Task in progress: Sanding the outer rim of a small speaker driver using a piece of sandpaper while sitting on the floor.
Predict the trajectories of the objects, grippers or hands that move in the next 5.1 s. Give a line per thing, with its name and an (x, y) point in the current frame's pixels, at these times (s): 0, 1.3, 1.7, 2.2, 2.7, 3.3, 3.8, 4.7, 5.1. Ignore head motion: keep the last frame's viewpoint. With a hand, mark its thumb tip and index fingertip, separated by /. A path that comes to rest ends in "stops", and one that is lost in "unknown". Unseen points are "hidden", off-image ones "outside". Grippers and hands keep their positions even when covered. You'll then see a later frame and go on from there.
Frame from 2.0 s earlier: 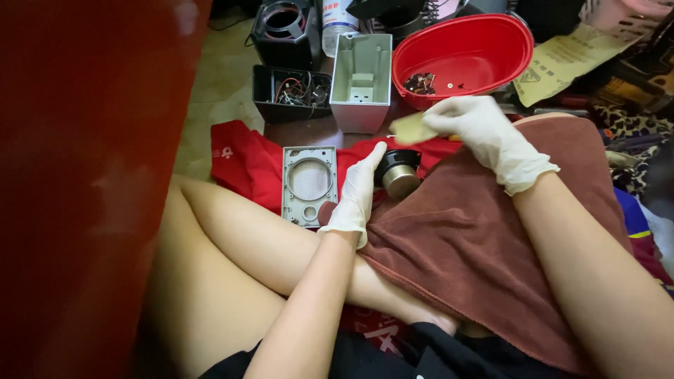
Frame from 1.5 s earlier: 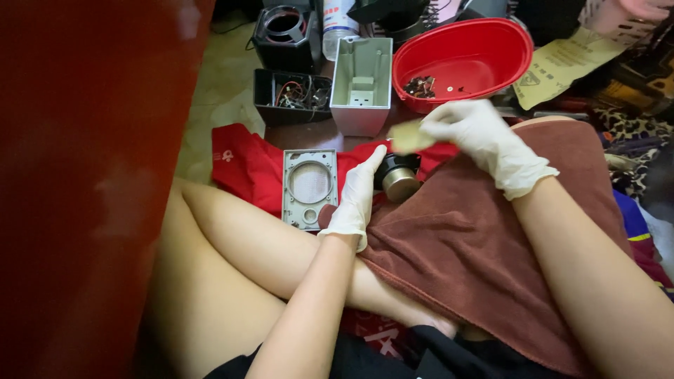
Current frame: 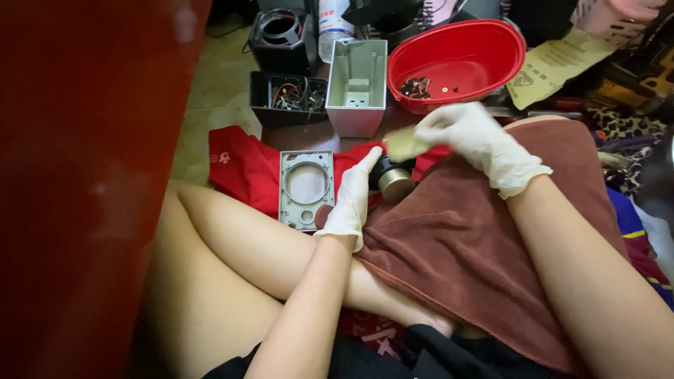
small black speaker driver: (394, 178) (396, 176) (394, 176) (394, 179) (390, 177) (392, 176) (395, 177) (408, 170) (417, 178)
small piece of yellowish sandpaper: (404, 143) (411, 139) (412, 137) (408, 142) (406, 139) (406, 139) (407, 149) (426, 145) (434, 155)
left hand: (382, 146)/(375, 159) (381, 149)/(377, 160) (380, 146)/(378, 157) (382, 150)/(379, 159) (381, 148)/(376, 159) (377, 147)/(377, 157) (383, 144)/(383, 154) (397, 140)/(395, 151) (405, 146)/(405, 158)
right hand: (419, 137)/(418, 128) (423, 132)/(423, 123) (424, 132)/(425, 123) (421, 136)/(420, 127) (419, 134)/(420, 126) (417, 134)/(420, 128) (417, 142)/(419, 135) (433, 137)/(435, 131) (444, 148)/(445, 144)

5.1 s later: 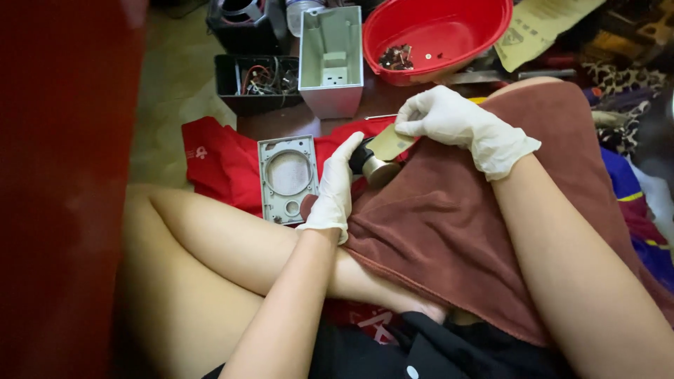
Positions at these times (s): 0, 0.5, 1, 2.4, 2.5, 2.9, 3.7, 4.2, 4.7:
small black speaker driver: (374, 166) (366, 171) (368, 173) (366, 175) (364, 175) (367, 175) (367, 169) (360, 174) (360, 171)
small piece of yellowish sandpaper: (390, 142) (379, 147) (380, 149) (384, 147) (381, 155) (383, 155) (386, 123) (368, 139) (378, 118)
left hand: (359, 134)/(362, 146) (352, 138)/(352, 150) (355, 141)/(358, 155) (346, 147)/(358, 155) (346, 147)/(359, 152) (348, 146)/(363, 152) (350, 141)/(351, 150) (345, 144)/(345, 150) (342, 142)/(345, 150)
right hand: (398, 134)/(400, 130) (387, 138)/(388, 134) (389, 140)/(389, 138) (402, 136)/(400, 138) (400, 145)/(397, 148) (402, 143)/(399, 146) (400, 114)/(400, 110) (379, 134)/(380, 125) (390, 111)/(393, 104)

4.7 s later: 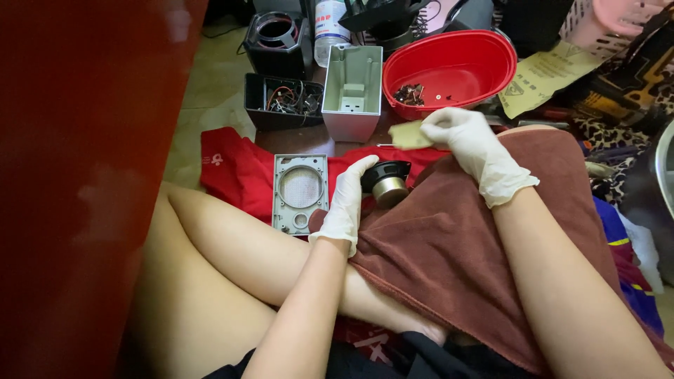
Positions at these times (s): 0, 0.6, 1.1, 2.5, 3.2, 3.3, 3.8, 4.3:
small black speaker driver: (386, 183) (382, 183) (378, 169) (380, 175) (382, 175) (379, 174) (381, 175) (384, 176)
small piece of yellowish sandpaper: (410, 135) (399, 159) (420, 118) (396, 156) (395, 157) (387, 178) (387, 173) (389, 170)
left hand: (372, 155)/(372, 162) (371, 157)/(370, 163) (369, 148)/(374, 152) (397, 207)/(357, 158) (397, 203)/(366, 163) stops
right hand: (422, 129)/(424, 122) (405, 150)/(406, 138) (433, 113)/(438, 108) (406, 148)/(407, 137) (408, 152)/(407, 143) (396, 170)/(392, 159) (396, 163)/(395, 153) (394, 161)/(391, 153)

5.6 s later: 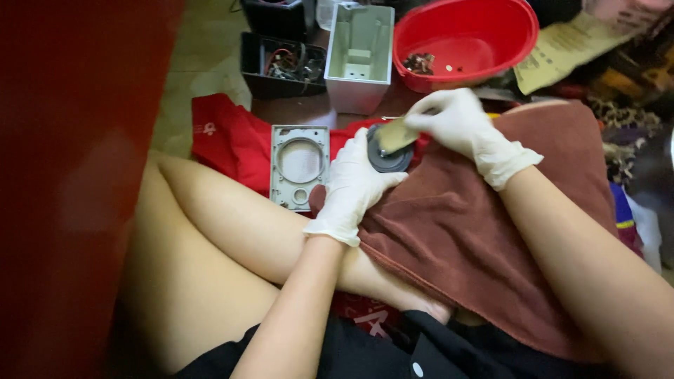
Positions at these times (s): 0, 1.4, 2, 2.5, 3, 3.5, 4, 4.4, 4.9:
small piece of yellowish sandpaper: (396, 136) (389, 140) (395, 120) (384, 147) (388, 137) (391, 130) (382, 147) (387, 137) (384, 148)
left hand: (406, 177)/(372, 137) (406, 179)/(356, 131) (407, 182)/(356, 130) (404, 181)/(358, 131) (379, 146)/(372, 140) (414, 181)/(358, 127) (406, 178)/(361, 131) stops
right hand: (407, 128)/(407, 121) (402, 135)/(404, 123) (411, 119)/(412, 109) (398, 144)/(399, 135) (406, 134)/(407, 124) (401, 125)/(405, 131) (396, 148)/(401, 152) (397, 141)/(407, 145) (396, 151)/(405, 154)

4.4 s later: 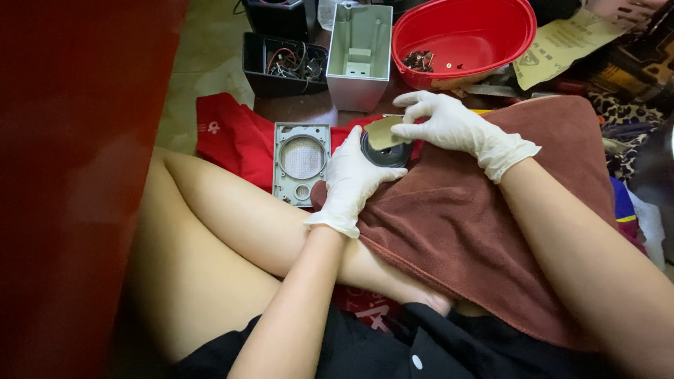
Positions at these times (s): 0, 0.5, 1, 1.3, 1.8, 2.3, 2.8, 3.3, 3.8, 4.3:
small piece of yellowish sandpaper: (385, 133) (382, 143) (379, 149) (381, 140) (382, 139) (374, 147) (382, 137) (407, 106) (400, 149) (407, 146)
left hand: (406, 176)/(359, 129) (407, 178)/(363, 131) (401, 175)/(352, 129) (403, 172)/(352, 129) (402, 170)/(367, 131) (399, 171)/(364, 133) (399, 172)/(365, 135) (407, 169)/(371, 134) (408, 179)/(380, 143) (405, 178)/(379, 145)
right hand: (395, 136)/(405, 140) (394, 146)/(404, 150) (388, 156)/(402, 159) (391, 149)/(405, 149) (391, 146)/(406, 151) (383, 153)/(398, 155) (382, 139)/(398, 149) (416, 118)/(425, 114) (414, 142)/(417, 148) (418, 141)/(423, 142)

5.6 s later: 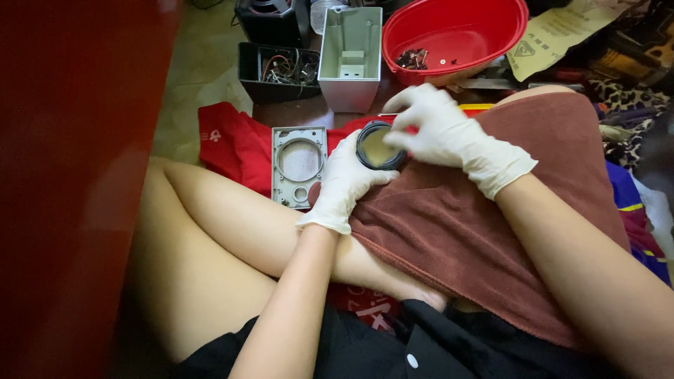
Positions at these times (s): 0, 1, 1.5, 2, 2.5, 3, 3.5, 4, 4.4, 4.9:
small piece of yellowish sandpaper: (379, 146) (393, 105) (386, 108) (378, 123) (380, 150) (421, 91) (393, 154) (393, 153) (394, 140) (399, 132)
left hand: (398, 179)/(375, 139) (397, 179)/(375, 142) (397, 179)/(374, 143) (396, 176)/(361, 133) (401, 177)/(366, 133) (392, 175)/(373, 136) (399, 178)/(374, 144) stops
right hand: (388, 140)/(397, 140) (402, 108)/(412, 108) (395, 111)/(405, 111) (386, 127)/(401, 127) (389, 145)/(402, 147) (438, 91)/(440, 95) (403, 151)/(411, 153) (406, 148)/(411, 151) (406, 141)/(413, 144) (408, 137)/(418, 136)

